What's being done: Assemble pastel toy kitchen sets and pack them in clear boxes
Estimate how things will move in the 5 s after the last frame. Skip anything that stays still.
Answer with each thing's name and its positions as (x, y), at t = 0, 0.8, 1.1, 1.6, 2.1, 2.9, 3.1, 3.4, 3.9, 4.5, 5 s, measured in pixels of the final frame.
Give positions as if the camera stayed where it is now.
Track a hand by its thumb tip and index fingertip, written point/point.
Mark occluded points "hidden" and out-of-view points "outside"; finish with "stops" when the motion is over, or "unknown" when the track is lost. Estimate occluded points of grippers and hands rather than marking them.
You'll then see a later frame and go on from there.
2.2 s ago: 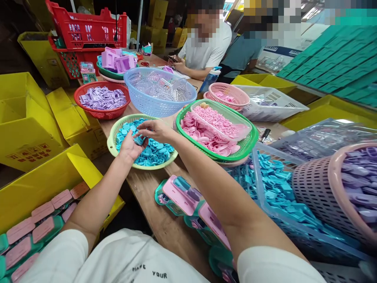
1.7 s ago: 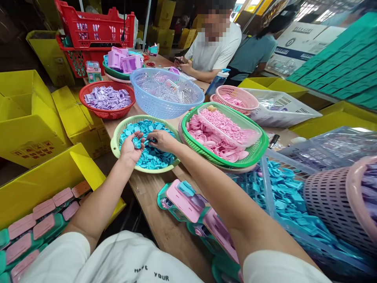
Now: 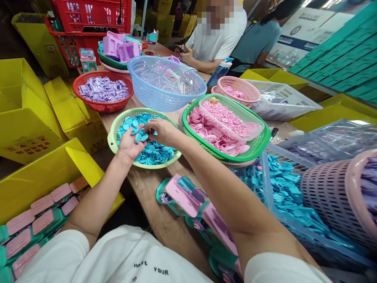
handful of blue oval pieces: (140, 136) (135, 131) hidden hidden hidden (129, 126) (126, 128) (126, 128) (130, 126) (139, 137) (206, 251)
left hand: (132, 128)/(143, 123) (145, 135)/(146, 133) (145, 141)/(146, 142) (143, 138)/(144, 133) (143, 142)/(143, 141) (143, 125)/(136, 125) (141, 122)/(135, 123) (141, 122)/(135, 123) (148, 128)/(142, 129) (141, 111)/(155, 126) outside/(217, 272)
right hand: (149, 136)/(144, 135) (159, 128)/(155, 126) (153, 145)/(150, 148) (150, 145)/(151, 145) (154, 126)/(158, 131) (148, 140)/(149, 138) (153, 142)/(151, 143) (151, 151)/(147, 146) (159, 122)/(163, 131) (178, 115)/(161, 132) outside

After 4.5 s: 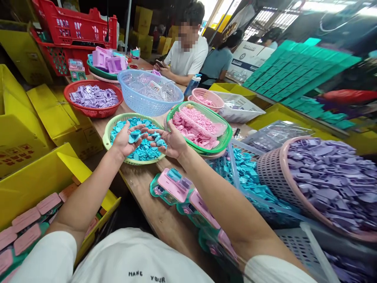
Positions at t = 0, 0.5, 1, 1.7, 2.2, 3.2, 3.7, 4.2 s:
handful of blue oval pieces: (134, 137) (195, 221) (226, 274) outside outside outside hidden hidden
left hand: (134, 115)/(146, 127) (226, 237)/(205, 238) outside outside outside outside outside outside
right hand: (165, 118)/(152, 133) (237, 252)/(221, 247) outside outside outside outside outside outside

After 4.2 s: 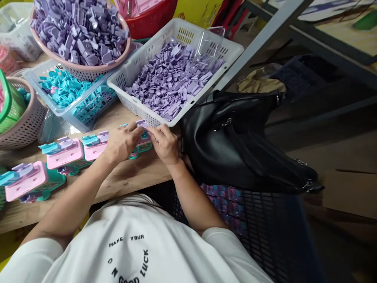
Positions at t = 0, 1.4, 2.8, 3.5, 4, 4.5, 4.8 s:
handful of blue oval pieces: hidden (120, 162) (97, 172) (77, 177) (83, 176) (96, 189) hidden
blue oval toy tabletop: hidden hidden hidden hidden hidden (101, 163) (106, 151)
small blue toy peg: hidden hidden (111, 164) (107, 154) (105, 156) (101, 156) hidden
left hand: (140, 134)/(141, 134) (116, 147)/(130, 148) (110, 164)/(112, 169) (76, 163)/(88, 164) (85, 169)/(91, 160) (98, 175)/(110, 162) (107, 153)/(109, 149)
right hand: (150, 132)/(145, 129) (128, 160)/(123, 153) unknown

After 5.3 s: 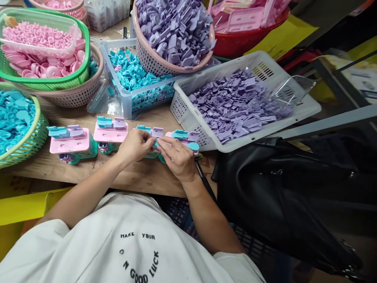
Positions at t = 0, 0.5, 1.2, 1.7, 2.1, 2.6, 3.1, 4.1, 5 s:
handful of blue oval pieces: hidden hidden (124, 156) (108, 165) (104, 166) (112, 161) (108, 168) (106, 160) (111, 163)
left hand: (155, 139)/(152, 149) (154, 139)/(153, 148) (125, 138)/(139, 143) (109, 149)/(114, 154) (118, 163)/(116, 156) (112, 151)/(115, 160) (110, 154)/(115, 163) (108, 156)/(113, 151) (99, 148)/(116, 147)
right hand: (160, 147)/(154, 140) (161, 147)/(156, 141) (148, 163)/(143, 154) (111, 158)/(107, 154) (136, 137)/(113, 136) (118, 158)/(110, 151) (114, 160)/(100, 149) (116, 137)/(119, 140) (109, 164)/(107, 160)

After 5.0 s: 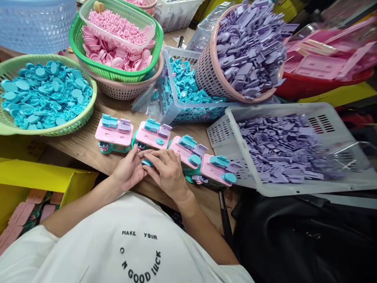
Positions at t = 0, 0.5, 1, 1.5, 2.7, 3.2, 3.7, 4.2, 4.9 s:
blue oval toy tabletop: (148, 163) (168, 144) (156, 144) stops
blue oval toy tabletop: hidden hidden hidden hidden (118, 168) (115, 168) (117, 167) (116, 167) (119, 140)
left hand: (138, 144)/(156, 149) (155, 158)/(159, 156) (152, 162)/(161, 148) (151, 164)/(161, 149) (125, 159)/(127, 157) (123, 159)/(125, 158) (122, 156)/(125, 157) (110, 148)/(129, 154) (120, 154)/(123, 141)
right hand: (145, 164)/(143, 159) (169, 148)/(166, 145) (162, 143)/(161, 141) (162, 146)/(159, 143) (125, 142)/(117, 139) (121, 141)/(120, 141) (122, 140)/(121, 147) (120, 170)/(116, 166) (122, 143)/(122, 140)

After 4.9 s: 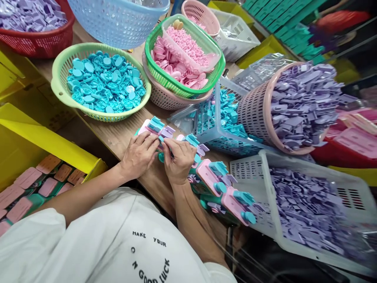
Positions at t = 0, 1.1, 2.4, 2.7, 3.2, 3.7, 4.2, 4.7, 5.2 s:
handful of pink toy plates: hidden hidden hidden hidden hidden (165, 46) (159, 52) (166, 41) (173, 44)
left hand: (156, 153)/(162, 141) (150, 149)/(163, 135) (164, 72)/(164, 72) (162, 65)/(163, 64) unknown
right hand: (166, 143)/(165, 141) (163, 141)/(158, 140) (175, 79)/(168, 73) (181, 69)/(176, 70) (185, 44)/(188, 44) (191, 19)/(179, 22) (191, 33)/(189, 39) (206, 34)/(202, 30) (200, 46)/(195, 48)

